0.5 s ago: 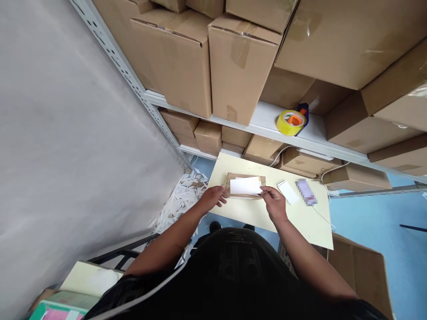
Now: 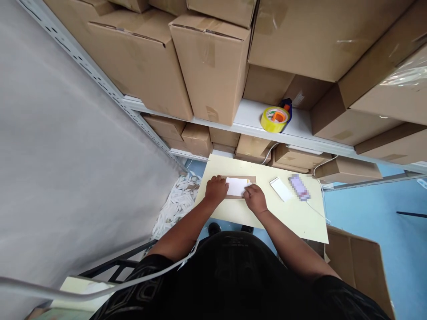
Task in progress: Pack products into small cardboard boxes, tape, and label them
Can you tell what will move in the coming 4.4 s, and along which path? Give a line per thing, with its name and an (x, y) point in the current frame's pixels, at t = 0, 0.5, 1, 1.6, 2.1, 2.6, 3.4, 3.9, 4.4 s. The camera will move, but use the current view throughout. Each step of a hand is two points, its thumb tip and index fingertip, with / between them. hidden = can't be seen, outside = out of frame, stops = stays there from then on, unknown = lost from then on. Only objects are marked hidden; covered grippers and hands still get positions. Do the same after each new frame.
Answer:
white shipping label: (236, 187) (236, 185) (262, 186) (374, 233) outside (422, 293) (422, 293) hidden hidden
small sealed cardboard box: (237, 187) (238, 185) (268, 189) (406, 250) outside (426, 296) (426, 296) hidden hidden
left hand: (228, 184)/(226, 184) (221, 185)/(218, 180) (242, 183)/(239, 175) (346, 215)/(336, 202) (422, 269)/(409, 256) (417, 264)/(400, 262) (334, 251)/(326, 249) (266, 294)/(263, 287) outside
right hand: (246, 192)/(243, 190) (252, 190)/(254, 185) (283, 198)/(280, 194) (402, 262)/(377, 248) outside outside unknown

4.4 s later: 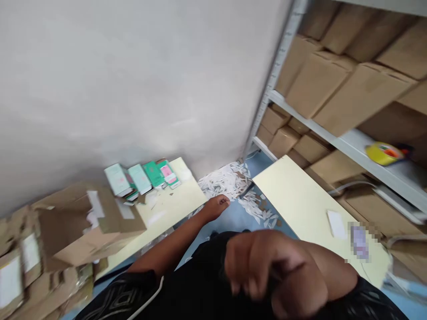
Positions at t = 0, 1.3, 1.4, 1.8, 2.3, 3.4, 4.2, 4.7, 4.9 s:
green and white product box: (117, 180) (117, 180) (117, 180) (115, 179) (164, 188) (303, 183) (310, 185) stops
left hand: (230, 203)/(230, 205) (134, 185)/(116, 181) (133, 185)/(117, 180) (119, 181)/(114, 180) (153, 179)/(156, 183) (308, 192)/(302, 178) (307, 187)/(306, 181) (305, 178)/(310, 179) (309, 184)/(309, 184)
right hand: (267, 292)/(248, 259) (197, 197)/(199, 198) (197, 197)/(199, 199) (193, 194)/(195, 195) (175, 192)/(164, 174) (296, 192)/(302, 190) (306, 191)/(311, 189) (317, 191)/(315, 186) (314, 193)/(316, 187)

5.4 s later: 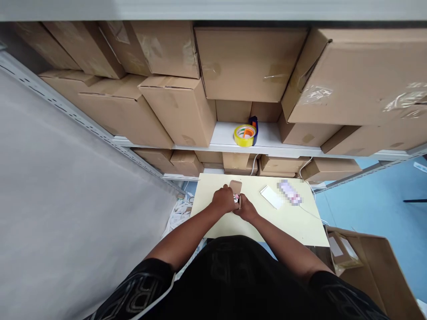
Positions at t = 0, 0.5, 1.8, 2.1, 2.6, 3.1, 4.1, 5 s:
green and white product box: (236, 196) (232, 189) (234, 185) (234, 185) (234, 185) (234, 185) (234, 185) (230, 197)
pink bottle: (236, 198) (215, 203) (246, 219) (239, 215) (221, 213) (221, 209) (236, 211) (235, 185)
left hand: (236, 204)/(231, 195) (208, 204)/(210, 192) (243, 212)/(239, 196) (243, 218)/(237, 202) (227, 221)/(222, 204) unknown
right hand: (233, 211)/(236, 199) (234, 203)/(242, 183) (256, 231)/(246, 222) (245, 238)/(246, 215) (225, 236)/(231, 216) (223, 234)/(232, 217) (238, 194)/(244, 184) (235, 184)/(244, 169)

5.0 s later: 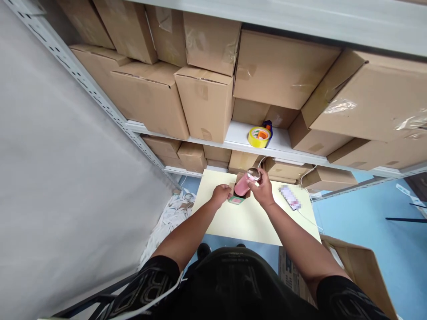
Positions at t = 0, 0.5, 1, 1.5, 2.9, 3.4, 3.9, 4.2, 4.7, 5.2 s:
green and white product box: (236, 195) (239, 192) (241, 193) (242, 193) (237, 193) (213, 174) stops
pink bottle: (246, 182) (241, 190) hidden hidden hidden hidden hidden hidden hidden hidden
tape dispenser with yellow tape: (260, 136) (260, 136) (260, 136) (260, 136) (260, 136) (260, 136) (260, 136) (260, 136) (264, 152) (255, 207)
left hand: (232, 188)/(231, 189) (233, 189)/(232, 191) (237, 193)/(238, 191) (238, 195)/(239, 185) (236, 201)/(234, 188) (212, 182)/(210, 171) (208, 205)/(208, 201) (204, 217)/(205, 217) (206, 220)/(208, 219) (210, 221)/(211, 220)
right hand: (247, 181)/(256, 168) (238, 197)/(243, 185) (244, 201)/(243, 192) (244, 198)/(245, 190) (239, 201)/(239, 190) (215, 184)/(216, 171) (235, 188)/(237, 183) (265, 139)/(276, 136) (267, 156)/(272, 154) (259, 211)/(262, 208)

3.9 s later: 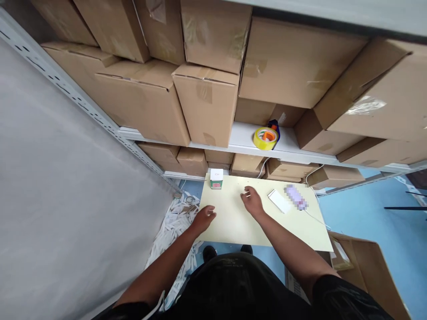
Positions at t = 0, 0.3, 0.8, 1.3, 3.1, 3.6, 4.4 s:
tape dispenser with yellow tape: (267, 137) (266, 136) (272, 153) (263, 209) (266, 208) stops
left hand: (215, 212)/(215, 208) (212, 227)/(212, 225) (215, 229)/(217, 228) (220, 230)/(220, 228) outside unknown
right hand: (243, 193)/(244, 187) (273, 140)/(284, 136) (276, 158)/(281, 155) (267, 214)/(270, 210) outside/(221, 304) outside outside

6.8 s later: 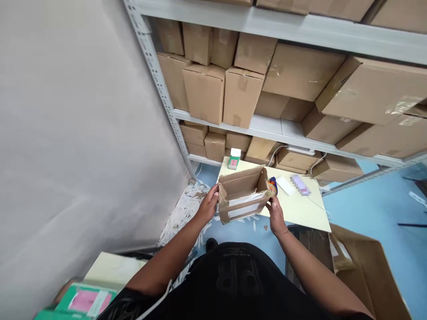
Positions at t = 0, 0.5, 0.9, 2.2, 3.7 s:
tape dispenser with yellow tape: (273, 186) (273, 186) (273, 186) (270, 187) (252, 187)
folding cardboard box with old labels: (244, 194) (252, 187) (253, 188) (252, 183) (246, 191)
left hand: (218, 192)/(220, 184) (234, 181)/(233, 172) (235, 179)/(232, 170) (238, 185)/(242, 184) (245, 181)/(245, 184)

